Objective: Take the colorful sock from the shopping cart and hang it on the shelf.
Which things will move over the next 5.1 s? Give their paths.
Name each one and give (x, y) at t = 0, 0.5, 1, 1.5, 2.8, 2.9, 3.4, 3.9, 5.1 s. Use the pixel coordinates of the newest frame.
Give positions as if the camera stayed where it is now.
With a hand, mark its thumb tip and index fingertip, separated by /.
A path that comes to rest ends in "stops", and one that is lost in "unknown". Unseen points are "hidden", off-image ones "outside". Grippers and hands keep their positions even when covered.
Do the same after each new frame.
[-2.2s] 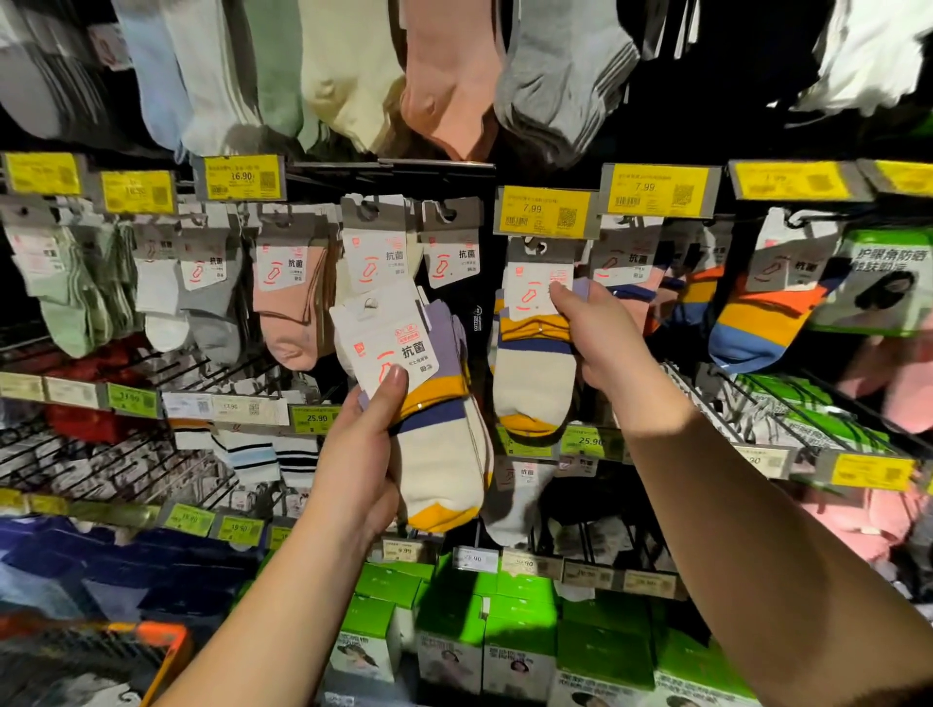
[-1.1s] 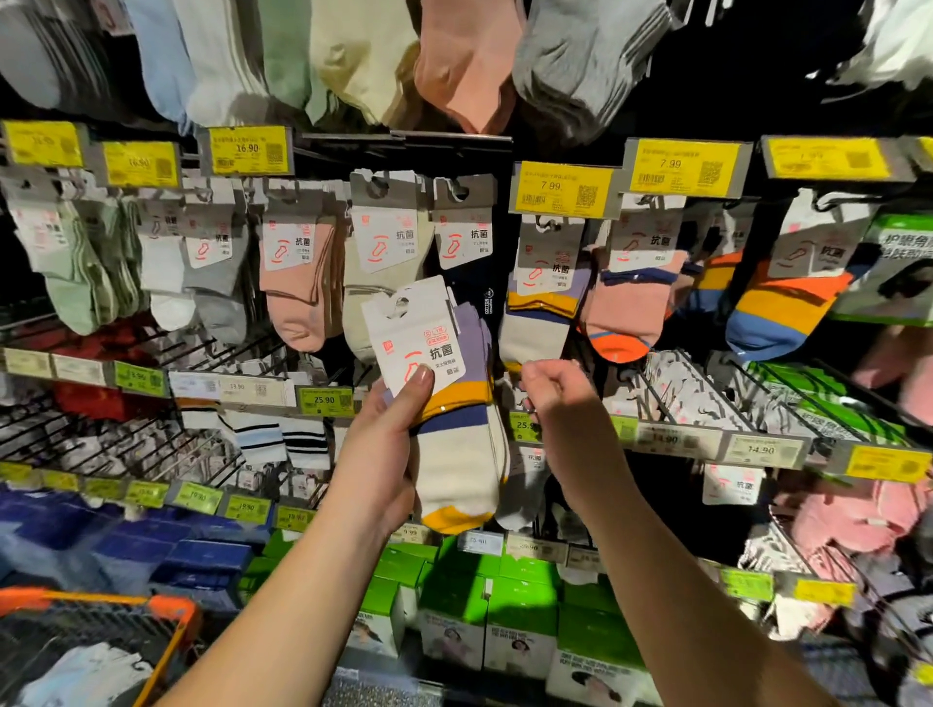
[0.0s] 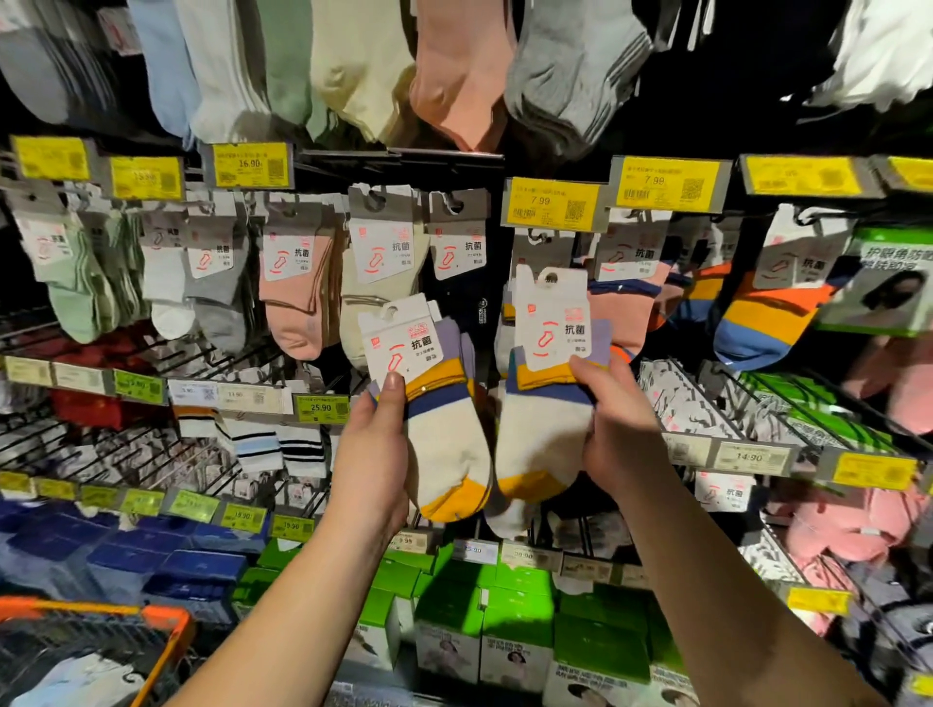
white sock pair with yellow and navy stripes: (545, 394) (556, 343) (539, 324) (534, 310) (534, 310) hidden hidden hidden hidden
white sock pair with yellow and navy stripes: (436, 413) (444, 405) (455, 407) (445, 413) (491, 406) (515, 387) (542, 339) (536, 325) hidden
white sock pair with yellow and navy stripes: hidden hidden hidden hidden (427, 392) (433, 401) (441, 394) (448, 393) (536, 347)
left hand: (394, 372)/(407, 372) (403, 366)/(422, 363) (412, 363)/(431, 360) (404, 369)/(418, 364) (422, 366)/(423, 361) (409, 361)/(412, 357) (407, 364)/(412, 354) (417, 359)/(426, 354) (520, 322)/(514, 308)
right hand: (566, 362)/(565, 339) (566, 295)/(567, 294) (552, 292)/(557, 331) (534, 357)/(552, 370) (506, 374)/(503, 372) (525, 355)/(524, 354) (561, 299)/(559, 310) (556, 288)/(581, 302) (558, 308)/(549, 305)

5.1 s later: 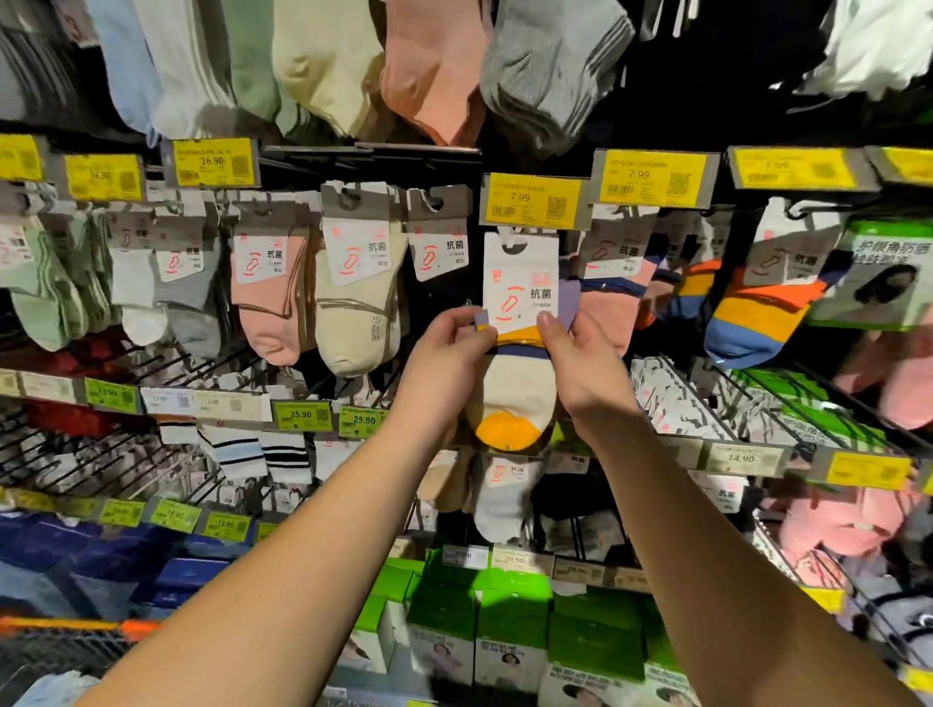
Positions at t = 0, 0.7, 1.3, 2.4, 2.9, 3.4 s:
white sock pair with yellow and navy stripes: (519, 350) (525, 341) (520, 321) (569, 402) hidden hidden
left hand: (501, 326)/(495, 310) (500, 320)/(495, 306) (500, 330)/(496, 295) outside outside outside
right hand: (542, 310)/(533, 306) (548, 300)/(537, 302) (542, 286)/(555, 334) outside unknown

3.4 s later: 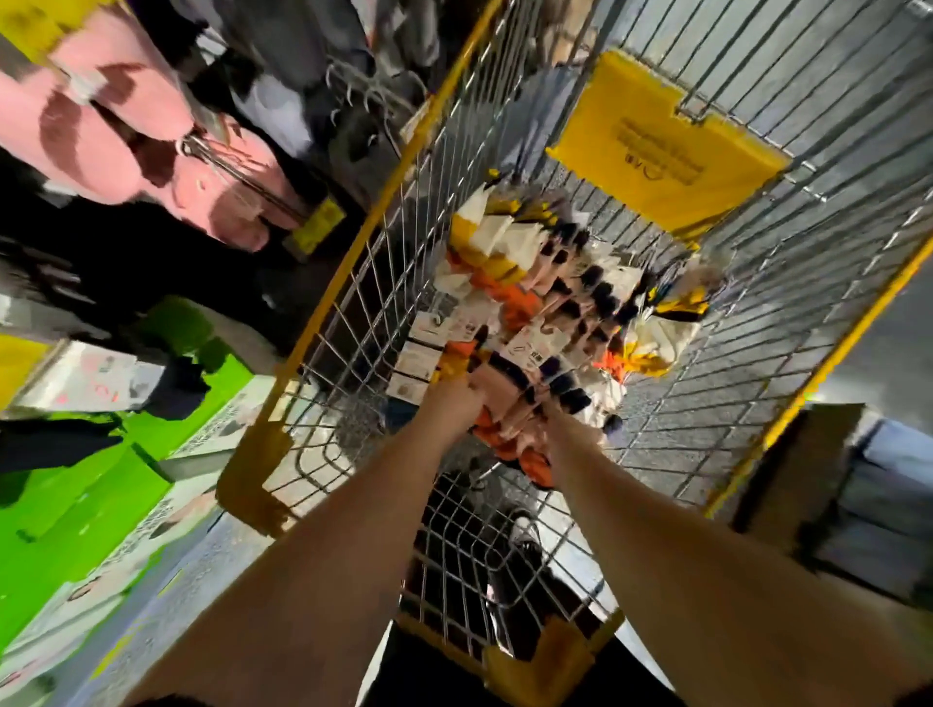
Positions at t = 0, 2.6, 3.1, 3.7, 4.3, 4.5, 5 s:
left hand: (482, 388)/(477, 388) (532, 399)/(543, 401) (524, 369)/(536, 368) (311, 405)/(302, 371) unknown
right hand: (537, 410)/(533, 422) (530, 370)/(553, 383) (529, 336)/(531, 336) (196, 392)/(223, 335) unknown

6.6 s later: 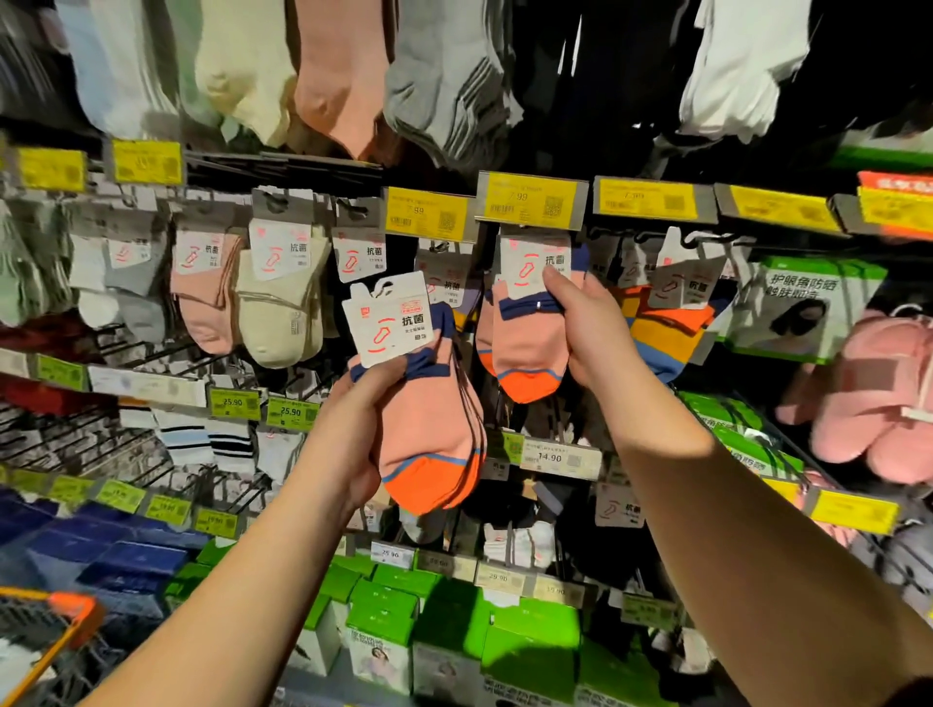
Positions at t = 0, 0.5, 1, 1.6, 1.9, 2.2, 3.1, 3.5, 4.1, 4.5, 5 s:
pink sock pair with orange heel and navy cuff: (531, 318) (519, 313) (511, 305) (511, 305) (511, 305) hidden hidden hidden hidden hidden hidden
pink sock pair with orange heel and navy cuff: (420, 401) (419, 397) (413, 410) (445, 420) (447, 418) (500, 369) (522, 318) (518, 313) (525, 313) (525, 313) hidden
pink sock pair with orange heel and navy cuff: hidden hidden hidden hidden hidden (405, 404) (421, 408) (422, 412) (449, 431) (461, 445) (524, 367)
left hand: (405, 364)/(409, 352) (401, 362)/(409, 351) (404, 375)/(399, 365) (459, 398)/(409, 375) (408, 364)/(397, 369) (369, 348)/(371, 365) (384, 340)/(389, 355) (380, 349)/(389, 362) (421, 363)/(411, 374) (419, 374)/(411, 383) (385, 367)/(380, 373)
right hand: (541, 272)/(538, 269) (541, 271)/(559, 295) (524, 319)/(536, 334) (455, 382)/(446, 360) (466, 385)/(459, 357) (517, 339)/(509, 318) (542, 273)/(552, 299) (538, 280)/(555, 312) (475, 367)/(467, 388) (466, 396)/(464, 377) (535, 313)/(528, 304)

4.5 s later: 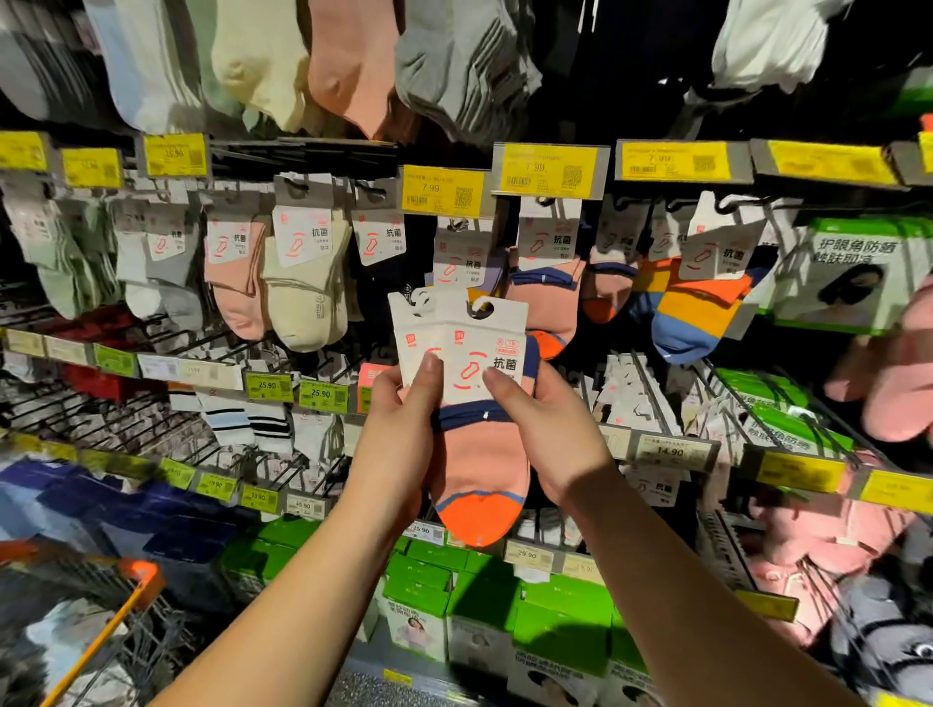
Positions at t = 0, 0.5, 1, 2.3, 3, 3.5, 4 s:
pink sock pair with orange heel and navy cuff: (481, 423) (545, 345) (552, 292) (544, 286) (543, 285) (543, 285) hidden
pink sock pair with orange heel and navy cuff: hidden (435, 397) (443, 390) (447, 395) (469, 411) (489, 421) (551, 317)
pink sock pair with orange heel and navy cuff: hidden hidden hidden hidden hidden (425, 367) (447, 383)
left hand: (438, 354)/(431, 362) (405, 347)/(400, 353) (410, 339)/(411, 343) (411, 345)/(409, 351) (449, 365)/(436, 360) (433, 361)/(440, 355) (417, 360)/(424, 343)
right hand: (486, 375)/(483, 356) (555, 289)/(549, 279) (561, 223)/(557, 229) (566, 252)/(578, 282) (486, 358)/(500, 367) (496, 379)/(490, 352) (570, 257)/(567, 254)

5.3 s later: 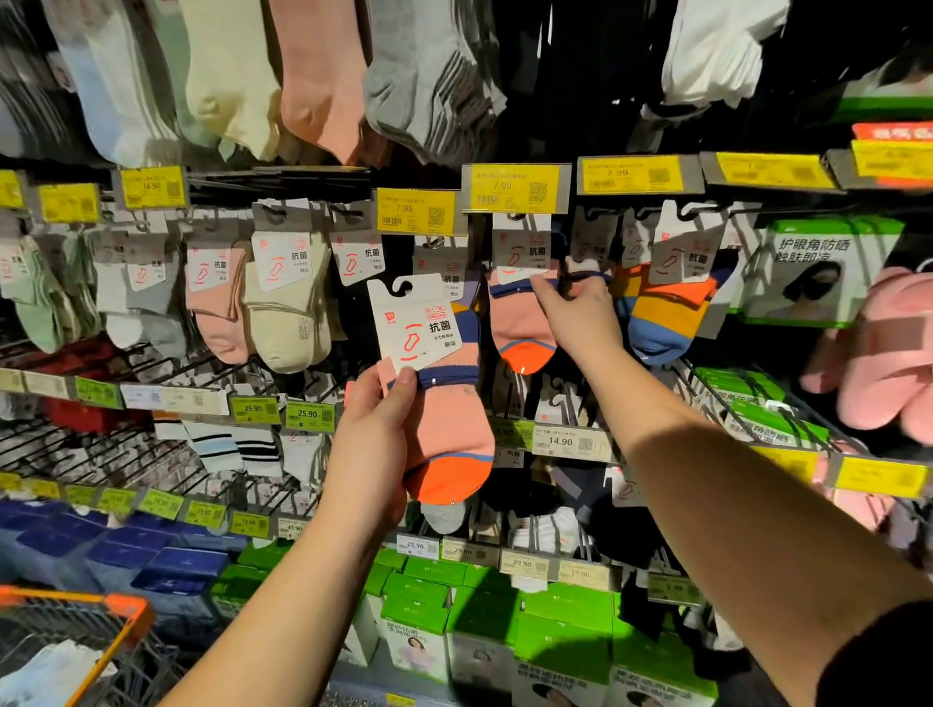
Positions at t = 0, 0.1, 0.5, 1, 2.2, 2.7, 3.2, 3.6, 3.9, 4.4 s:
pink sock pair with orange heel and navy cuff: (440, 394) (444, 394) (474, 391) (519, 319) (517, 299) (515, 302) hidden hidden hidden hidden
left hand: (417, 364)/(422, 351) (417, 367)/(424, 355) (451, 375)/(459, 358) (484, 318)/(490, 322) (487, 360)/(490, 353) (632, 580)/(637, 583) outside outside outside outside
right hand: (539, 272)/(569, 291) (551, 284)/(563, 304) (508, 351)/(491, 364) (532, 285)/(530, 280) (533, 309)/(566, 322) (697, 689)/(705, 698) outside outside outside outside

